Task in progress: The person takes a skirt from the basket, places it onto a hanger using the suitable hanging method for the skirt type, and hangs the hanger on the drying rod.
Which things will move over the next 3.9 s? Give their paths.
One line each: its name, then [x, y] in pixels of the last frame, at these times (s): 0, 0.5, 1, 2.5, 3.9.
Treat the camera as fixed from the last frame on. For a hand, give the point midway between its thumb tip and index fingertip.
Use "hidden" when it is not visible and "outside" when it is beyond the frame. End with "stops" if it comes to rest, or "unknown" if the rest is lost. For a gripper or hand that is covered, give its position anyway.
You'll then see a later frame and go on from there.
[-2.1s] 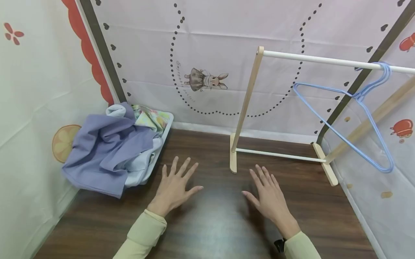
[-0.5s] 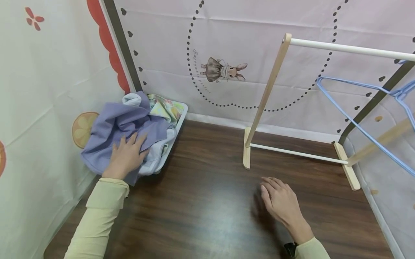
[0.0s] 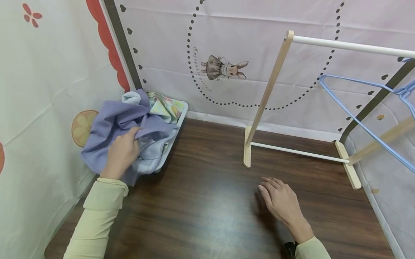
purple skirt: [124, 129] [141, 131] [168, 132] [247, 185] [262, 166]
left hand: [132, 132] [139, 108] [157, 97] [207, 96] [163, 108]
right hand: [251, 184] [250, 182] [248, 178] [245, 175] [330, 127]

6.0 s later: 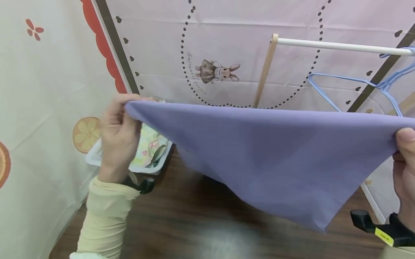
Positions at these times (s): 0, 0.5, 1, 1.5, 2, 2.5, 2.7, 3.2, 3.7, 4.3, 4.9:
purple skirt: [266, 155] [254, 191] [235, 201] stops
left hand: [137, 103] [116, 109] [185, 135] [190, 163] [185, 149] [183, 134] [190, 139] [203, 161] [202, 163] [202, 158] [199, 160]

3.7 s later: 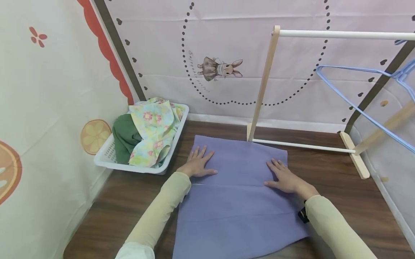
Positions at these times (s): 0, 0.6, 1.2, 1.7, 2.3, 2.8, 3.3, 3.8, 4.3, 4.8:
light blue wire hanger: hidden hidden [385, 97] [381, 96] [372, 96] [366, 101] [370, 90] [335, 153] [317, 169] [321, 181]
left hand: [207, 161] [206, 156] [202, 158] [203, 163] [206, 168] [205, 172] [205, 173] [207, 174] [210, 175] [211, 176]
right hand: [256, 171] [302, 141] [406, 103] [405, 112] [377, 123] [358, 125] [356, 129] [324, 169] [319, 194] [327, 209]

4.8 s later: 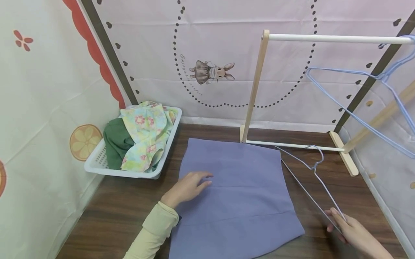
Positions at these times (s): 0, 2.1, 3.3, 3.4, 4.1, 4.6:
light blue wire hanger: [313, 181] hidden [278, 189] [279, 189] [263, 185] [259, 185]
left hand: [204, 178] [221, 198] [222, 202] stops

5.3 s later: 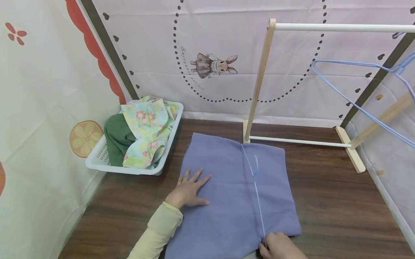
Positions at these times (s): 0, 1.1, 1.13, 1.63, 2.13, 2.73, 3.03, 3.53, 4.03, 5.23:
purple skirt: [235, 196] [235, 196] [235, 196] [235, 196] [235, 196] [235, 196] [233, 188] [239, 186] [266, 185] [249, 189]
light blue wire hanger: hidden [243, 177] [244, 177] [237, 178] [234, 182] [234, 179] [235, 169] [245, 151] [260, 133] [253, 140]

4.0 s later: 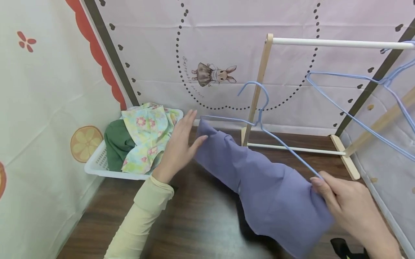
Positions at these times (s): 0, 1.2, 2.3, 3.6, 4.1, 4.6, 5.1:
purple skirt: [266, 187] [248, 191] [243, 177] [307, 177] [325, 159] [339, 144] [343, 142]
light blue wire hanger: [259, 138] [253, 144] [248, 135] [319, 113] [349, 104] [374, 96] [373, 101]
left hand: [193, 125] [170, 143] [173, 142] [169, 150] [172, 155] [173, 158] [177, 160]
right hand: [306, 186] [299, 176] [287, 162] [377, 147] unknown

